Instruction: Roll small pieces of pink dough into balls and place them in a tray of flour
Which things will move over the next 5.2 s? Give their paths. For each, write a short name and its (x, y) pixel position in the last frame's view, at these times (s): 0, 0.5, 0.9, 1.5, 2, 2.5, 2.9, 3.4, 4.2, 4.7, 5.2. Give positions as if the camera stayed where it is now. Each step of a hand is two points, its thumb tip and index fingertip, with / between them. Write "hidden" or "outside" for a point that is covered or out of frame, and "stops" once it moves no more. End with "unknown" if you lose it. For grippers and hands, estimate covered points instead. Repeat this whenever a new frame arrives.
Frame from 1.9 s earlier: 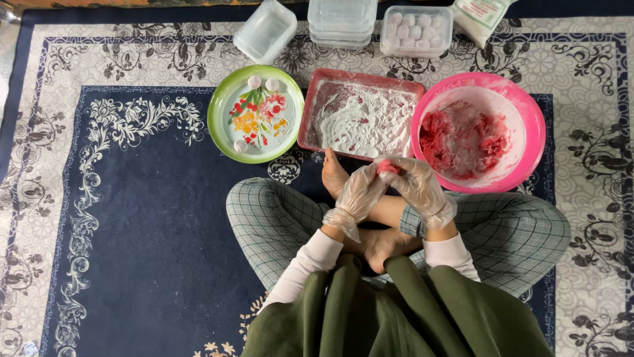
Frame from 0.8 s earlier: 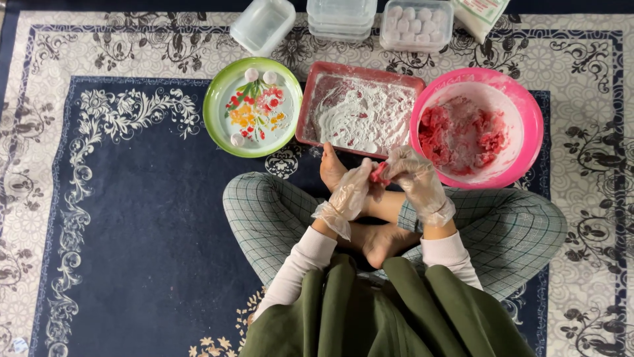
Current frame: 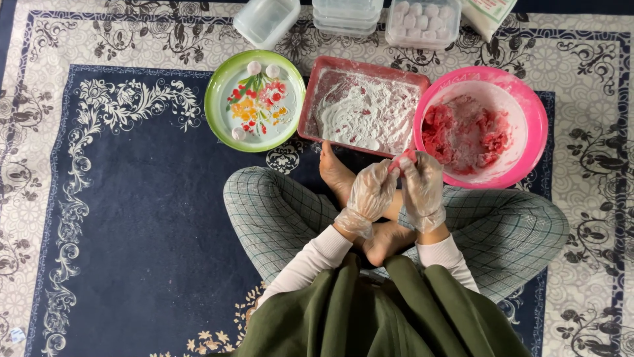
small piece of pink dough: (401, 161) (397, 174) (388, 180) (344, 138) (345, 140) (352, 143) (355, 145) (354, 145) (366, 145) (355, 144) (354, 144)
left hand: (401, 174)/(393, 177) (392, 183)/(397, 192) (383, 179)/(386, 177) (333, 134)/(340, 133) (335, 135)/(342, 134) (343, 138)/(352, 137) (364, 142)/(365, 140) (360, 145)/(360, 140) (361, 150)/(363, 149) (346, 148)/(358, 157) (361, 150)/(354, 151)
right hand: (397, 153)/(395, 167) (401, 155)/(398, 173) (396, 181)/(399, 173) (420, 140)/(445, 135) (432, 147)/(439, 142) (422, 147)/(423, 139) (364, 146)/(362, 138) (353, 145)/(358, 134) (367, 126)/(363, 147) (353, 143)/(357, 122) (363, 132)/(357, 127)

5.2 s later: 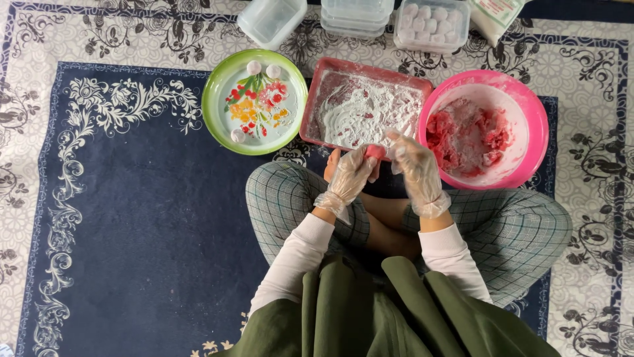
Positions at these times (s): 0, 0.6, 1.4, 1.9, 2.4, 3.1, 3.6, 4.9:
small piece of pink dough: (374, 154) (381, 156) (381, 152) (374, 158) (378, 164) (394, 160) (368, 154) (384, 161)
left hand: (382, 161)/(373, 161) (370, 167)/(365, 173) (369, 152)/(387, 177) (378, 160)/(377, 169) (390, 171)/(383, 175) (391, 172)/(385, 187) (359, 153)/(364, 167) (388, 171)/(384, 169)
right hand: (393, 145)/(382, 139) (382, 147)/(384, 160) (376, 151)/(379, 141) (385, 157)/(380, 144) (377, 154)/(375, 166) (397, 141)/(391, 154) (377, 162)/(372, 148) (386, 154)/(383, 163)

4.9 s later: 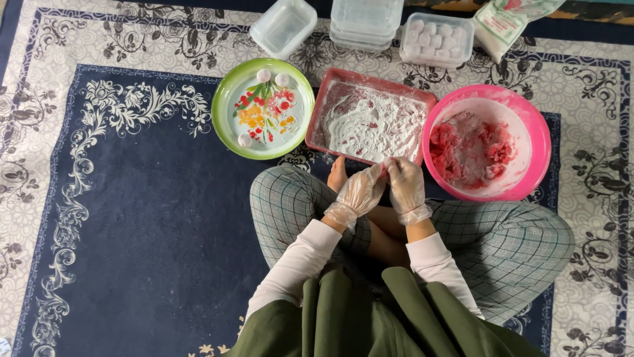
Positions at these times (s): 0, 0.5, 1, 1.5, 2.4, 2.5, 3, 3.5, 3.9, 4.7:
small piece of pink dough: (384, 168) (392, 164) (368, 164) (369, 162) (380, 160) (384, 161) (393, 162) (374, 163) (373, 162) (383, 165)
left hand: (388, 177)/(384, 175) (389, 174)/(384, 188) (369, 159)/(366, 170) (367, 163)/(360, 165) (382, 167)/(382, 176) (385, 169)/(382, 180) (388, 172)/(381, 188) (345, 159)/(345, 167) (357, 155)/(363, 166) (388, 172)/(384, 173)
right hand: (386, 160)/(383, 169) (393, 148)/(391, 161) (377, 165)/(368, 159) (370, 170)/(377, 150) (386, 153)/(381, 165) (389, 153)/(384, 164) (399, 149)/(393, 163) (370, 177)/(375, 153) (397, 158)/(385, 156) (386, 155)/(387, 162)

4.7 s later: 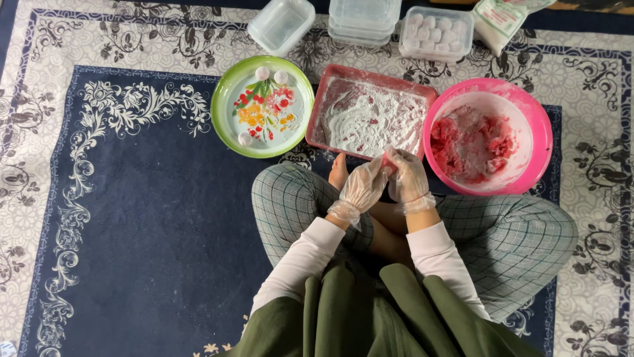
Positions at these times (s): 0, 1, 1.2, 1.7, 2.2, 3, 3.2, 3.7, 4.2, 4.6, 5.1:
small piece of pink dough: (386, 161) (390, 157) (383, 162) (376, 164) (385, 160) (399, 162) (397, 158) (380, 156) (384, 164) (393, 173) (392, 170)
left hand: (391, 168)/(387, 169) (377, 177)/(387, 181) (383, 171)/(387, 171) (388, 161)/(387, 164) (386, 163)/(380, 172) (392, 175)/(392, 181) (394, 170)/(391, 182) (350, 153)/(353, 168) (387, 169)/(385, 180) (388, 180)/(384, 186) (396, 180)/(387, 185)
right hand: (389, 151)/(390, 158) (384, 157)/(386, 150) (384, 164)/(382, 154) (388, 168)/(381, 160) (382, 157)/(384, 169) (403, 164)/(402, 145) (405, 155)/(402, 141) (376, 168)/(384, 142) (390, 159)/(385, 152) (378, 177)/(381, 171) (391, 154)/(390, 172)

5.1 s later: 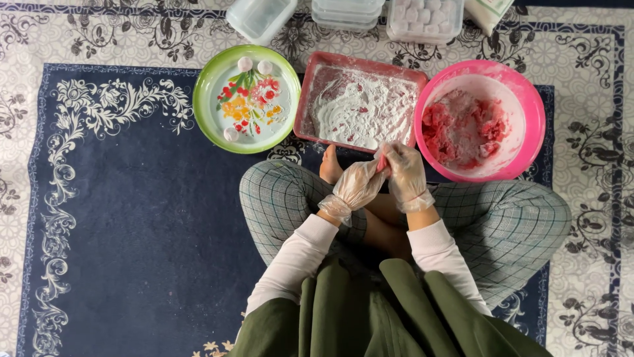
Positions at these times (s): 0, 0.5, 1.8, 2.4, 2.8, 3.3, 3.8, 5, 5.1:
small piece of pink dough: (382, 162) (387, 154) (373, 157) (374, 150) (378, 149) (360, 147) (366, 147) (375, 158) (375, 158)
left hand: (387, 171)/(378, 178) (387, 166)/(377, 175) (347, 151)/(347, 157) (386, 158)/(380, 158) (381, 164)/(374, 169) (345, 145)/(346, 157) (342, 138)/(344, 146) (383, 157)/(384, 145) (378, 160)/(380, 153)
right hand: (381, 144)/(381, 164) (388, 131)/(384, 145) (372, 166)/(370, 140) (375, 143)/(370, 149) (376, 134)/(373, 145) (358, 149)/(356, 139) (366, 155)/(361, 154) (380, 150)/(379, 160) (383, 149)/(384, 158)

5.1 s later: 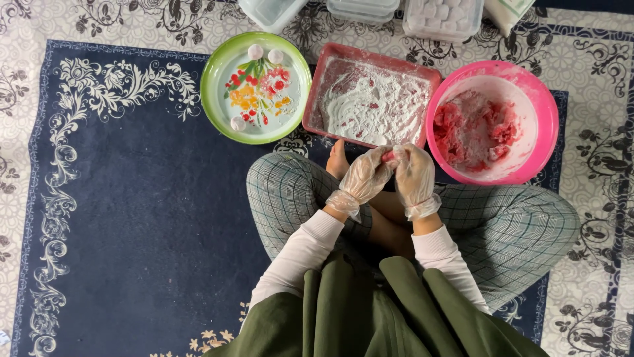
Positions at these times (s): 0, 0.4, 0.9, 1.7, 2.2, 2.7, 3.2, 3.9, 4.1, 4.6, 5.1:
small piece of pink dough: (389, 157) (393, 152) (402, 155) (385, 149) (385, 152) (383, 156) (388, 150) (389, 147) (382, 143) (383, 151) (380, 153)
left hand: (393, 159)/(395, 151) (396, 162)/(389, 162) (398, 165)/(393, 171) (355, 148)/(351, 151) (384, 157)/(381, 159) (382, 151)/(382, 164) (390, 161)/(386, 170) (377, 148)/(382, 172) (359, 143)/(361, 153) (372, 154)/(367, 158) (386, 158)/(380, 166)
right hand: (398, 147)/(398, 156) (398, 137)/(397, 160) (404, 131)/(400, 135) (384, 152)/(391, 144) (398, 148)/(386, 139) (385, 145)/(384, 164) (389, 131)/(392, 158) (397, 128)/(398, 140) (374, 150)/(382, 134) (391, 154)/(380, 134) (379, 141)/(376, 153)

